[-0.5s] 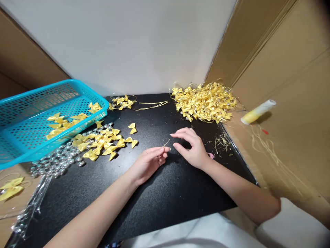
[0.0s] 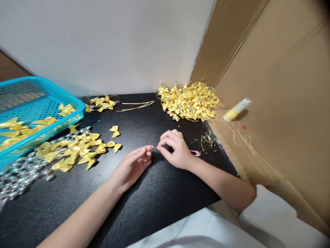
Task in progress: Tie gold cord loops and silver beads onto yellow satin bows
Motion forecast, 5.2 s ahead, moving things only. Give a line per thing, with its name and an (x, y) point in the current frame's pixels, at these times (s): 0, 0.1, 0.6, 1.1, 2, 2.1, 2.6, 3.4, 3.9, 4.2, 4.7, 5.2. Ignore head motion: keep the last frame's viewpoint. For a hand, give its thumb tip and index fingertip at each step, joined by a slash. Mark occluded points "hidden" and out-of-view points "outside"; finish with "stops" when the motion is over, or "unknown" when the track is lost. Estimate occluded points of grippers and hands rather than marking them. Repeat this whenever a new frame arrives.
gold cord with needle: (155, 147) (153, 150) (156, 153) (155, 155) (154, 154) (153, 154) (154, 156) (156, 159) (156, 157) (156, 158) (157, 151) (157, 152)
left hand: (148, 149)/(151, 148) (146, 147)/(149, 145) (158, 157)/(157, 155) (156, 155)/(154, 160) (153, 155)/(153, 159) (152, 155)/(153, 158) (152, 156)/(153, 161) (154, 160)/(154, 167) (154, 157)/(154, 164) (154, 157)/(153, 166) (156, 157)/(158, 160) (155, 156)/(156, 160)
right hand: (158, 147)/(159, 151) (157, 149)/(158, 153) (156, 152)/(155, 154) (153, 157)/(151, 151) (155, 155)/(157, 158) (155, 155)/(158, 157) (155, 153)/(158, 157) (155, 153)/(155, 158) (157, 153)/(153, 157) (155, 154)/(154, 158) (161, 146)/(159, 150) (156, 156)/(157, 143)

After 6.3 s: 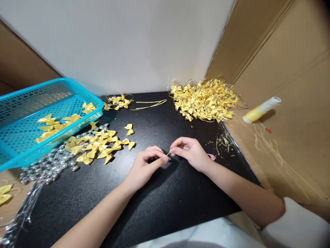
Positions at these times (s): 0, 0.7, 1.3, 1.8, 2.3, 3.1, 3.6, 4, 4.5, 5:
gold cord with needle: (169, 154) (170, 157) (168, 159) (167, 158) (167, 158) (170, 158) (171, 156) (170, 158) (170, 160) (171, 161)
pink thread snips: (211, 157) (211, 157) (211, 157) (211, 157) (211, 157) (211, 157) (211, 157) (211, 157) (200, 156) (191, 160)
right hand: (170, 151)/(172, 150) (168, 156)/(170, 155) (168, 158)/(170, 159) (167, 161)/(169, 161) (168, 159)/(169, 160) (170, 157)/(170, 161) (177, 153)/(178, 156) (171, 156)/(172, 160) (199, 160)/(198, 154) (194, 162)/(191, 161)

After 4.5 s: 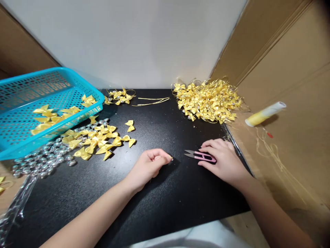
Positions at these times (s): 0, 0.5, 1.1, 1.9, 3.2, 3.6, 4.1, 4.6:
gold cord with needle: (172, 159) (173, 160) (172, 161) (171, 160) (142, 144) (141, 142) (152, 148) (170, 155)
pink thread snips: (201, 156) (193, 160) (188, 164) (185, 162) (255, 145) (245, 148) (252, 154) (252, 154)
left hand: (171, 159)/(169, 163) (172, 160)/(171, 165) (172, 161)/(171, 164) (173, 162)/(170, 166) (139, 144)/(133, 144) (138, 140)/(132, 141) (161, 131)/(158, 132) (174, 160)/(173, 162)
right hand: (200, 161)/(200, 154) (195, 162)/(192, 161) (190, 165)/(186, 165) (189, 165)/(186, 166) (251, 148)/(240, 141) (249, 149)/(243, 145) (182, 156)/(182, 149) (168, 154)/(169, 161)

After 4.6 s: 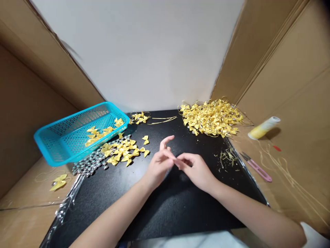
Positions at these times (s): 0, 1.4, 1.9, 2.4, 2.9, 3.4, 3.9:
gold cord with needle: (174, 161) (179, 176) (184, 168) (189, 160) (188, 159) (185, 157) hidden
yellow satin bow: (144, 151) (144, 151) (144, 151) (144, 151) (147, 151) (176, 153) (177, 155)
left hand: (176, 162)/(176, 165) (177, 171)/(178, 175) (182, 178)/(186, 181) (171, 179)/(177, 170) (149, 152)/(148, 154) (178, 153)/(172, 151) (178, 160)/(178, 152)
right hand: (174, 161)/(175, 167) (177, 167)/(175, 170) (177, 168)/(171, 170) (187, 158)/(187, 169) (188, 161)/(192, 175) (185, 158)/(186, 170) (187, 161)/(180, 159)

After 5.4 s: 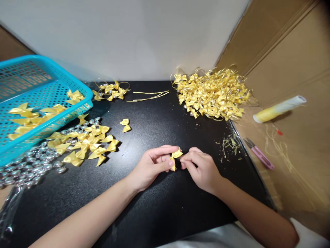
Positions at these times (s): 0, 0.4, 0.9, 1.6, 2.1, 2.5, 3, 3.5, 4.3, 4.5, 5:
yellow satin bow: (175, 158) (175, 156) (175, 156) (175, 157) (174, 159) (171, 153) (170, 151) (173, 150) (176, 154) stops
left hand: (177, 164)/(178, 150) (175, 163)/(178, 149) (176, 164)/(178, 149) (176, 164)/(178, 150) (176, 165)/(179, 151) (172, 156)/(169, 140) (172, 157)/(169, 154) (172, 156)/(171, 150) (173, 160)/(175, 148) stops

